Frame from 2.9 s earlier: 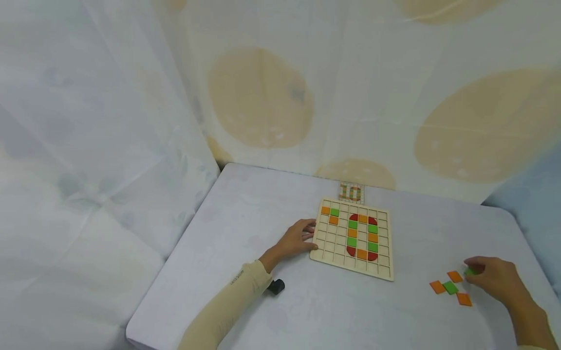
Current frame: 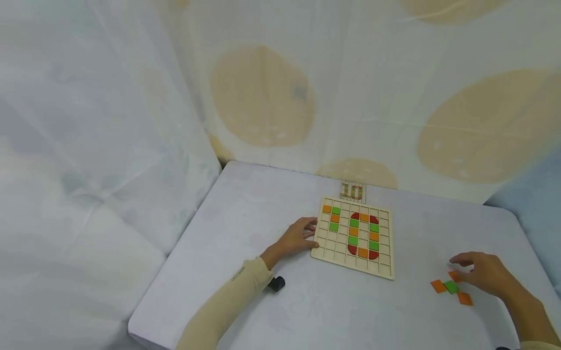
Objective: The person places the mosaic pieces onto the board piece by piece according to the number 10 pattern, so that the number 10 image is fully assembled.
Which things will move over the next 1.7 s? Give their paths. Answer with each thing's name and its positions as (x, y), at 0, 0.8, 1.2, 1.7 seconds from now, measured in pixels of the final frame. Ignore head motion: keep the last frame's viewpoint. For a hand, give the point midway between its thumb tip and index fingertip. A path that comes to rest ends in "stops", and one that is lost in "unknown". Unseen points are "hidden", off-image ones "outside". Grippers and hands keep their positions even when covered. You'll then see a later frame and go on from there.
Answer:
orange square tile: (456, 276) (457, 277) (453, 264) (369, 236)

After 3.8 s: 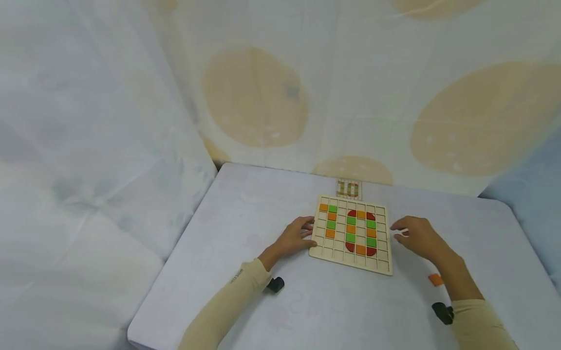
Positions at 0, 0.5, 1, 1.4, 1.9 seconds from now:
orange square tile: hidden (463, 291) (462, 291) (461, 289) (440, 262)

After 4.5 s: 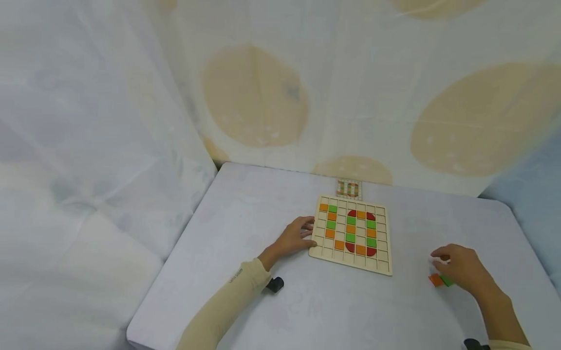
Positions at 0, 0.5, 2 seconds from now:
green square tile: (447, 280) (447, 278) (332, 241)

